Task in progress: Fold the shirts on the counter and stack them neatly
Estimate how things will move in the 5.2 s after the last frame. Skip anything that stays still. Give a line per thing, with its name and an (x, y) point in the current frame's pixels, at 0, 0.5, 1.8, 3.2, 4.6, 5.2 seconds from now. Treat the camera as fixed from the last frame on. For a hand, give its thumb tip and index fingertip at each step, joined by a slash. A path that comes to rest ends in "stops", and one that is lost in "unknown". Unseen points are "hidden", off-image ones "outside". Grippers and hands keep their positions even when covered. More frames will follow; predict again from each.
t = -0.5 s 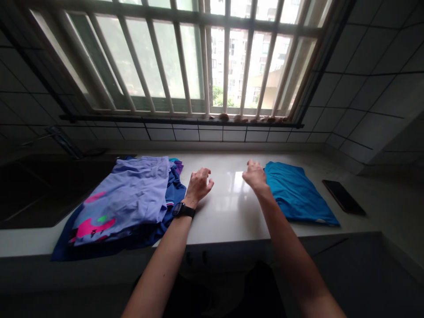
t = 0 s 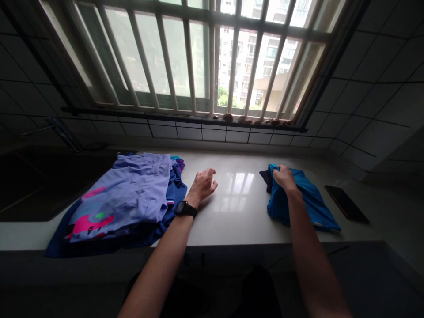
teal T-shirt: (299, 198) (259, 194) (258, 195) (252, 195) (230, 181) (237, 180)
left hand: (214, 180)/(215, 175) (216, 179)/(216, 167) (213, 173)/(213, 179) (210, 173)/(209, 176) (200, 168)/(199, 165) (205, 174)/(204, 160)
right hand: (275, 170)/(271, 170) (230, 172)/(230, 174) (231, 167)/(230, 172) (232, 181)/(232, 168) (243, 163)/(243, 161) (250, 158)/(251, 165)

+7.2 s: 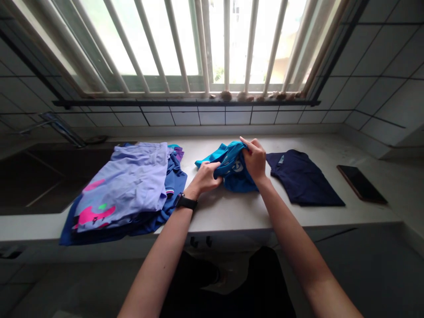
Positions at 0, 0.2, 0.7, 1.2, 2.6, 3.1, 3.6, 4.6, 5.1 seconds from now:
teal T-shirt: (232, 166) (233, 169) (234, 171) (234, 168) (229, 170) (229, 173) (225, 172) (215, 169) (221, 106)
left hand: (219, 177)/(219, 176) (215, 169)/(214, 170) (211, 163)/(209, 172) (232, 185)/(222, 187) (204, 158)/(207, 151) (209, 157)/(208, 163) (196, 157)/(200, 156) (177, 147)/(181, 144) (136, 17)/(137, 18)
right hand: (241, 146)/(236, 138) (237, 151)/(233, 154) (230, 163)/(231, 173) (225, 160)/(233, 160) (244, 150)/(247, 152) (247, 162)/(237, 149) (243, 166)/(232, 157) (250, 152)/(240, 146) (265, 56)/(252, 42)

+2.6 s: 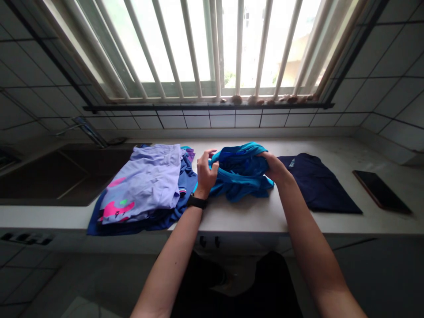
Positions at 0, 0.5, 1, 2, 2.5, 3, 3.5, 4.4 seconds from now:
teal T-shirt: (240, 172) (239, 175) (235, 173) (226, 170) (235, 111) (235, 156) (234, 154) (237, 177)
left hand: (216, 160)/(218, 153) (220, 159)/(219, 164) (208, 159)/(211, 158) (191, 149)/(195, 146) (166, 35)/(164, 35) (193, 128)/(190, 132) (186, 125)/(179, 113) (193, 166)/(187, 170)
right hand: (255, 153)/(258, 154) (258, 165)/(248, 152) (253, 169)/(242, 159) (261, 155)/(251, 149) (279, 62)/(267, 50) (270, 124)/(268, 118) (269, 106)/(270, 114) (277, 156)/(288, 160)

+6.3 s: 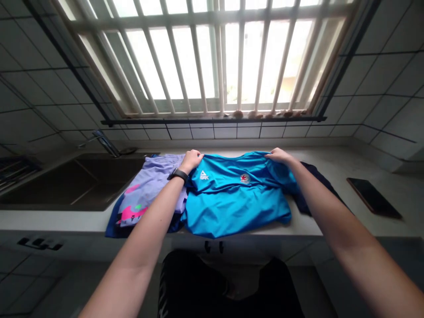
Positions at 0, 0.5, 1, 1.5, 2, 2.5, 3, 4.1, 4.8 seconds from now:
teal T-shirt: (237, 192) (237, 197) (238, 191) (242, 185) (241, 181) (242, 181) (241, 181) (244, 183) (243, 201)
left hand: (205, 156)/(202, 161) (214, 176)/(216, 176) (216, 182)/(220, 179) (222, 196)/(225, 190) (205, 194)/(213, 193) (217, 200)/(214, 185) (217, 202)/(217, 190) (196, 177)/(198, 181) (217, 199)/(218, 195)
right hand: (264, 157)/(270, 161) (247, 175)/(246, 171) (250, 174)/(250, 170) (282, 209)/(283, 203) (276, 194)/(277, 191) (294, 173)/(299, 170) (258, 199)/(253, 199) (296, 185)/(286, 178) (281, 194)/(275, 200)

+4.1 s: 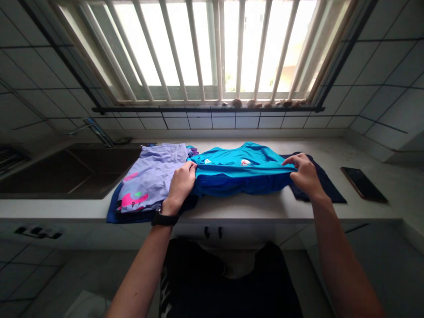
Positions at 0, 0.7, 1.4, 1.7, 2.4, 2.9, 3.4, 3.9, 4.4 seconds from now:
teal T-shirt: (242, 170) (241, 188) stops
left hand: (194, 166)/(197, 170) (215, 186)/(217, 184) (216, 176)/(215, 173) (211, 168)/(209, 165) (212, 170)/(214, 167) (206, 167)/(207, 160) (196, 162)/(196, 158) (198, 161)/(196, 163) (191, 156)/(189, 158)
right hand: (292, 173)/(282, 166) (278, 180)/(271, 187) (264, 164)/(267, 167) (254, 166)/(256, 161) (253, 166)/(250, 168) (268, 157)/(264, 154) (281, 150)/(283, 145) (294, 149)/(291, 151) (284, 151)/(287, 154)

